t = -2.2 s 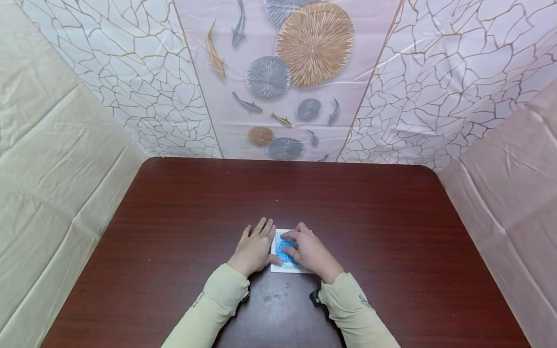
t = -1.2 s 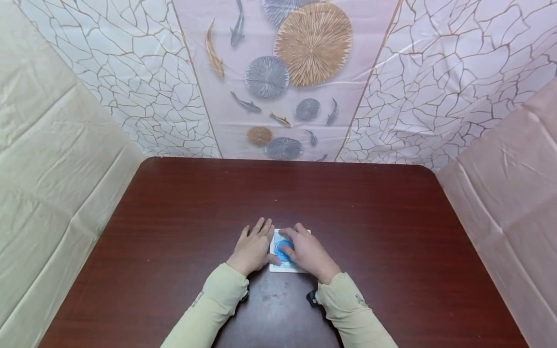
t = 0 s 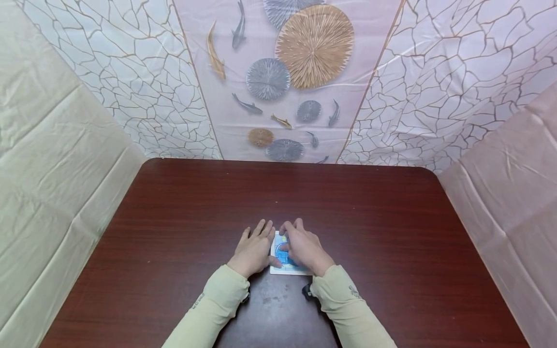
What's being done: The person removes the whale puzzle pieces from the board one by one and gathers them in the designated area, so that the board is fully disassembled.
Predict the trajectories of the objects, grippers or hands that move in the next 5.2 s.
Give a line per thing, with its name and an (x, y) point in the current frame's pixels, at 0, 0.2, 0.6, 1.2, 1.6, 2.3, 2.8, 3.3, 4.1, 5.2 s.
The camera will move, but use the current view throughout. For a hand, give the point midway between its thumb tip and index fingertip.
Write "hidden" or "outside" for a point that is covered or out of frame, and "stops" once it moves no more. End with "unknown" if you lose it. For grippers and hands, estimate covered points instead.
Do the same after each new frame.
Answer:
light blue corner puzzle piece: (279, 241) (279, 241) (279, 241) (279, 241) (280, 240) (281, 240) (300, 231) (348, 235) (350, 240) (351, 242)
right hand: (290, 241) (290, 241) (290, 241) (289, 241) (287, 240) (287, 240) (307, 232) (354, 232) (358, 235) (312, 236)

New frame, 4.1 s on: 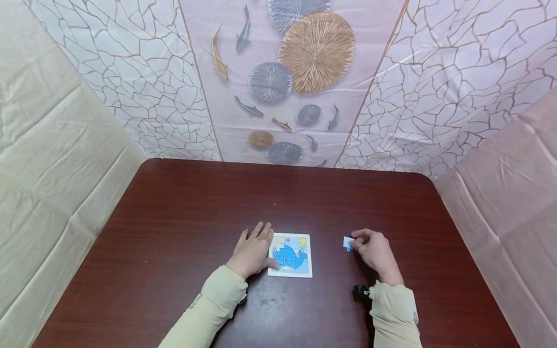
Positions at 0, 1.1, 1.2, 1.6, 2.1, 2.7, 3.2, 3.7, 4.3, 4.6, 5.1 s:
right hand: (355, 238) (311, 238) (304, 240) (294, 244) stops

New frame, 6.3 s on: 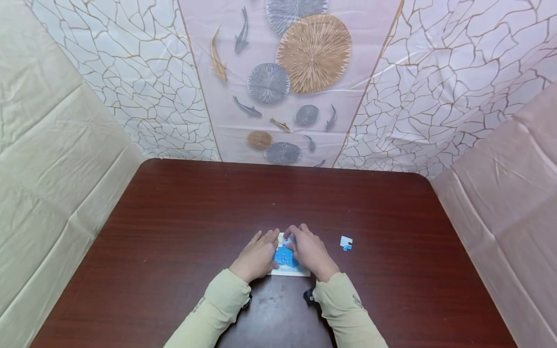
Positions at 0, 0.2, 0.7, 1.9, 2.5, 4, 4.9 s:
puzzle piece with pink spot: (288, 242) (288, 242) (288, 242) (287, 241) (290, 242) (364, 238) (371, 248)
right hand: (292, 241) (293, 242) (293, 241) (293, 241) (293, 242) (371, 236) (380, 247)

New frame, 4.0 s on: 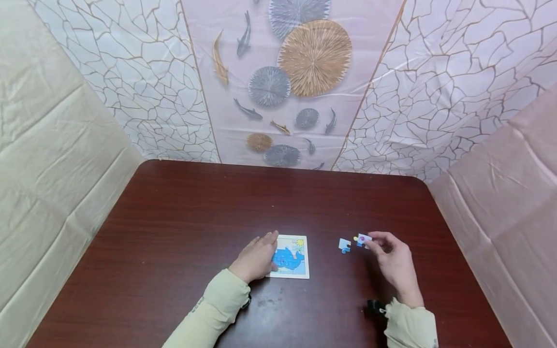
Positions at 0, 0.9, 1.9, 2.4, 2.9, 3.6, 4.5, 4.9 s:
puzzle piece with pink spot: (363, 240) (369, 250) stops
right hand: (370, 238) (378, 249) (378, 249) (380, 243) (336, 239) (300, 248) stops

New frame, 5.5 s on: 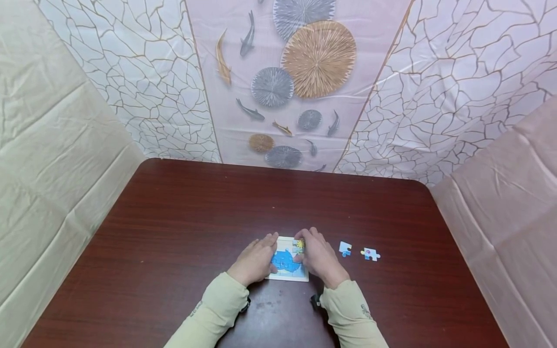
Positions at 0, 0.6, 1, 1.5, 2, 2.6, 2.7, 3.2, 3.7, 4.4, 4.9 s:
puzzle piece with yellow sun: (298, 246) (300, 248) (299, 250) (307, 245) (373, 238) (395, 253) (396, 254) stops
right hand: (300, 248) (301, 252) (300, 253) (309, 245) (377, 235) (404, 252) stops

